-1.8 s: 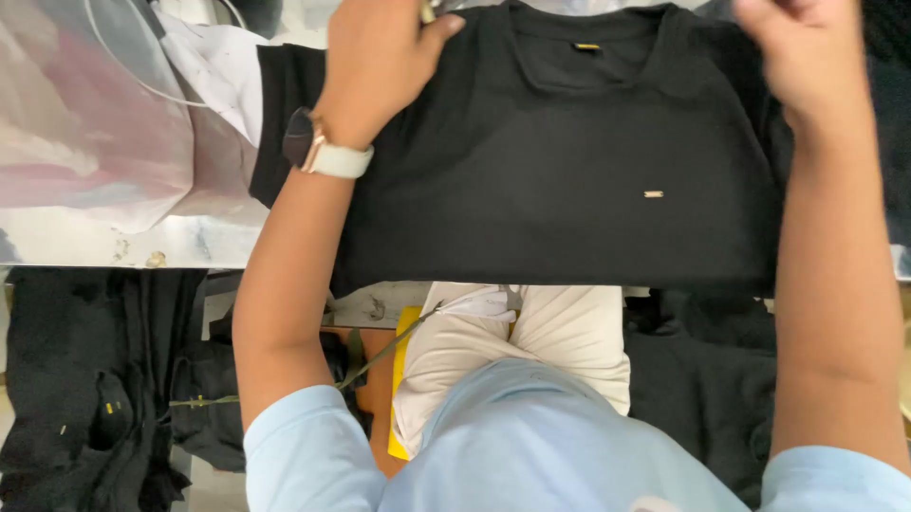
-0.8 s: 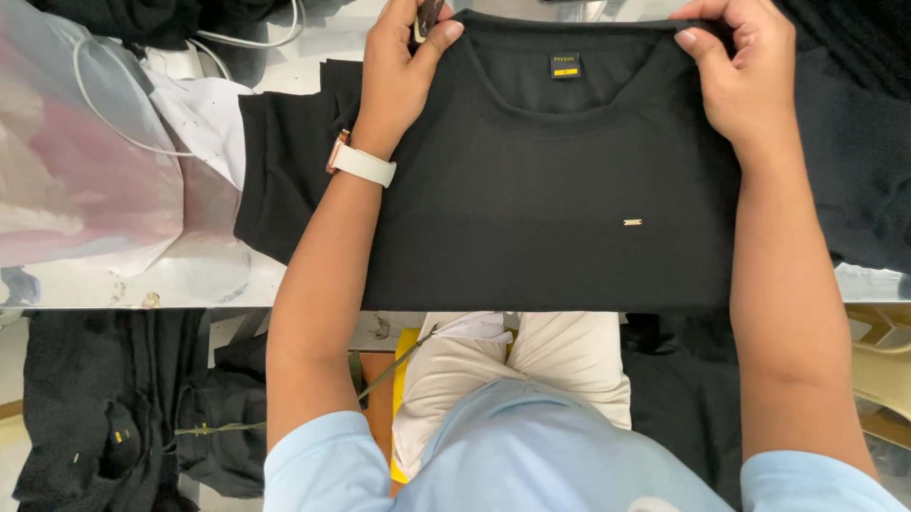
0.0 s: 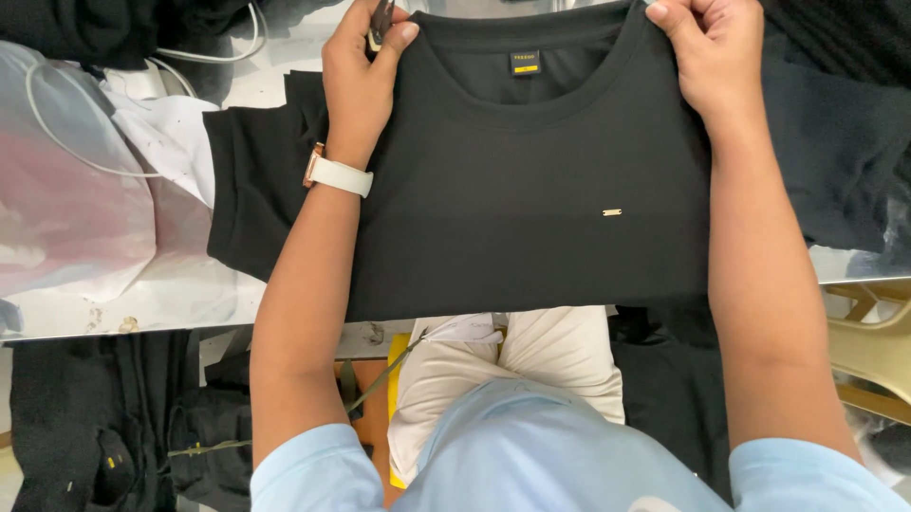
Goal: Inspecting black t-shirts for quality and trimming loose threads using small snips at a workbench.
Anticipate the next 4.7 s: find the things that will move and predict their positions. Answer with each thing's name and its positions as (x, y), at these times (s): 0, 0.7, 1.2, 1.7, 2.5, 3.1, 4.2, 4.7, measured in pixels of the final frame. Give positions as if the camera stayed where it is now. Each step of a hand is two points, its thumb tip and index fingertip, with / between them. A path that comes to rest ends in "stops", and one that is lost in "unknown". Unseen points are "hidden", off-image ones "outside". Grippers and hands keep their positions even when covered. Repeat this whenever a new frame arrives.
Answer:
black t-shirt: (530, 192) (531, 206) (532, 217) (544, 242) (558, 223) (559, 233) (556, 228) (544, 221)
small thread snips: (380, 24) (414, 183) (436, 286) (503, 309) (565, 204) (511, 211) (493, 212) (536, 253)

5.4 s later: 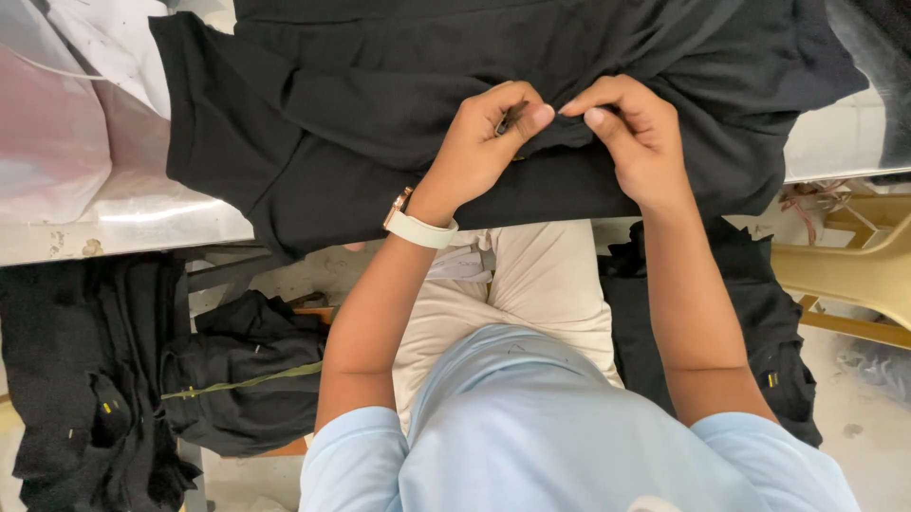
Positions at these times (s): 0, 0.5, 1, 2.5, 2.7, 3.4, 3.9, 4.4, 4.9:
black t-shirt: (512, 107) (512, 111) (515, 109) (521, 115) (517, 113) (497, 96) (519, 103) (509, 89) (506, 90)
small thread snips: (507, 119) (512, 116) (556, 184) (515, 150) (527, 153) (602, 156) (531, 92) (571, 128) (584, 121)
left hand: (548, 109)/(535, 134) (549, 107)/(528, 134) (524, 138)/(563, 141) (554, 143)/(534, 133) (565, 146)/(541, 140) (568, 111)/(589, 121) (554, 111)/(526, 65) (577, 141)/(535, 131) (586, 130)/(541, 125)
right hand: (590, 107)/(575, 104) (544, 145)/(572, 146) (550, 144)/(587, 154) (565, 160)/(571, 158) (572, 164)/(582, 157) (583, 138)/(577, 134) stops

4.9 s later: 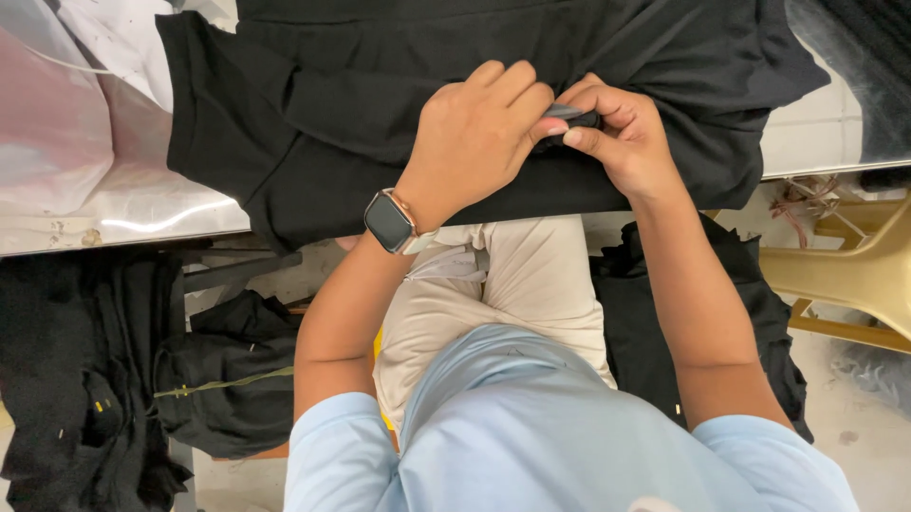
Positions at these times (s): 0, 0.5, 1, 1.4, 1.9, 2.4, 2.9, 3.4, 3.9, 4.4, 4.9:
black t-shirt: (491, 85) (478, 77) (499, 81) (499, 81) (495, 77) (477, 71) (470, 71) (500, 92) (497, 78) (496, 92) (484, 88)
small thread snips: (564, 112) (592, 128) (540, 112) (558, 118) (557, 96) (585, 105) (584, 96) (527, 69) (551, 120) (528, 74) (546, 93)
left hand: (565, 120)/(524, 117) (538, 107)/(565, 97) (550, 120)/(521, 112) (555, 116)/(523, 114) (557, 104)/(532, 100) (539, 100)/(551, 100) (548, 95)/(554, 93) (546, 90)/(530, 71) (554, 120)/(519, 120) (548, 101)/(543, 91) (547, 109)/(544, 108)

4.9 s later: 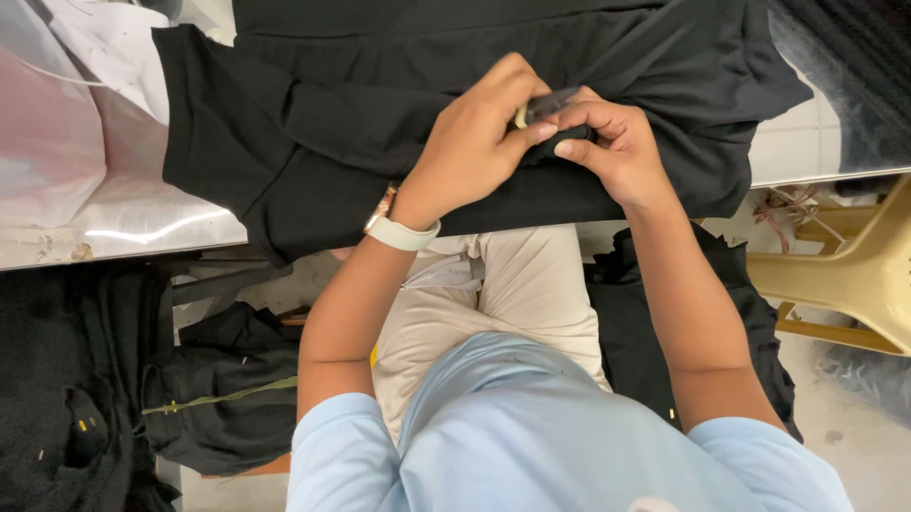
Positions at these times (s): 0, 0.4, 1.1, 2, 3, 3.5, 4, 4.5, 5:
black t-shirt: (484, 100) (481, 101) (483, 96) (486, 96) (487, 93) (489, 94) (499, 105) (524, 129) (519, 136)
small thread snips: (545, 105) (545, 99) (537, 140) (540, 135) (539, 131) (543, 140) (530, 135) (510, 207) (587, 271)
left hand: (547, 121)/(544, 120) (548, 120)/(542, 122) (541, 145)/(521, 146) (544, 141)/(520, 139) (545, 139)/(512, 137) (549, 145)/(518, 142) (545, 138)/(527, 142) (523, 164)/(530, 192) (627, 235)/(609, 225)
right hand: (553, 144)/(549, 133) (556, 145)/(550, 134) (554, 147)/(551, 142) (554, 148)/(551, 141) (556, 149)/(552, 142) (555, 148)/(551, 142) (575, 143)/(577, 133) (600, 202)/(616, 175) (614, 204)/(648, 81)

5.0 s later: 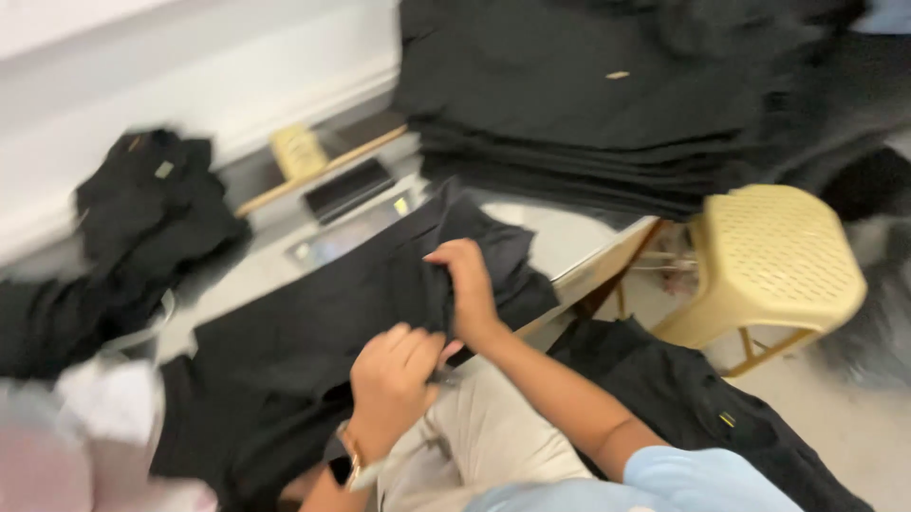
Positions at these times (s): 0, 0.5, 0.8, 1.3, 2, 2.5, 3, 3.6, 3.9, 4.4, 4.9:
black t-shirt: (363, 320) (413, 301) (387, 324) (373, 337) (341, 344) (350, 338) (335, 350) (337, 343) (332, 349) (352, 348) (400, 302)
small thread snips: (444, 375) (395, 331) (372, 251) (378, 252) (325, 354) (384, 424) (237, 400) (229, 389) (236, 384) (218, 418) (343, 324)
left hand: (452, 342)/(441, 342) (405, 300)/(382, 310) (384, 239)/(356, 254) (369, 256)/(355, 256) (322, 369)/(312, 354) (355, 415)/(374, 406) (235, 387)/(247, 387) (255, 370)/(266, 372) (263, 366)/(270, 369) (235, 402)/(222, 378) (259, 227)/(232, 237)
right hand: (439, 329)/(427, 263) (444, 285)/(443, 265) (455, 300)/(430, 303) (440, 298)/(414, 296) (399, 318)/(403, 315) (349, 363)/(342, 359) (379, 365)/(354, 353) (393, 370)/(368, 354) (413, 351)/(424, 307) (505, 377)/(518, 335) (553, 161)/(556, 150)

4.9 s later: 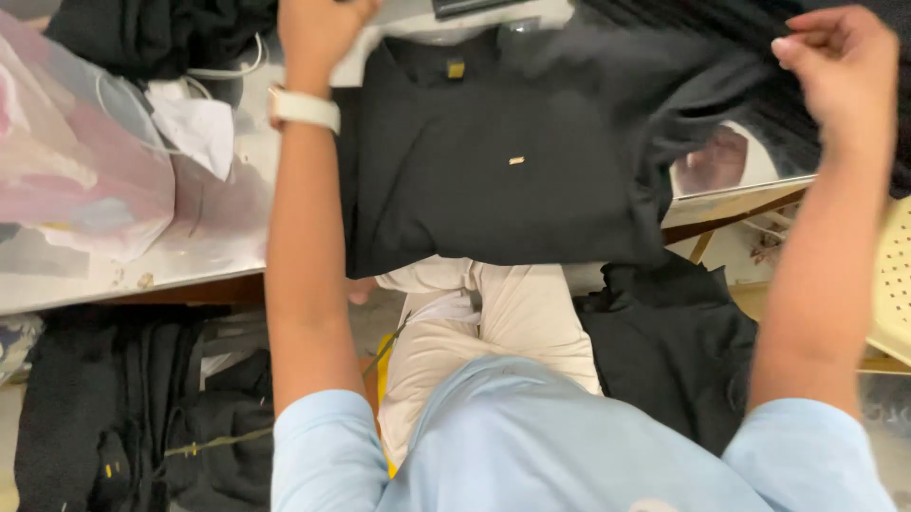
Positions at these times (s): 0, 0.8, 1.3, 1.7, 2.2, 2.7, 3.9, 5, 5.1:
black t-shirt: (512, 156) (474, 152) (509, 174) (485, 144) (459, 147) (459, 147) (353, 183) (417, 165) (414, 165)
small thread snips: (452, 156) (569, 115) (566, 120) (575, 144) (428, 108) hidden (279, 126) (426, 169) (430, 173)
left hand: outside (552, 113)/(566, 67) (551, 120)/(584, 78) (556, 140)/(598, 108) (450, 110)/(466, 77) (427, 143)/(444, 122) (285, 140)/(275, 120) (428, 180)/(420, 178) (428, 182)/(416, 187)
right hand: (781, 47)/(797, 32) (729, 77)/(741, 83) (784, 82)/(792, 86) (738, 64)/(746, 77) (644, 64)/(665, 24) (556, 131)/(537, 95) (714, 267)/(671, 265) (473, 150)/(474, 156) (465, 144)/(470, 153)

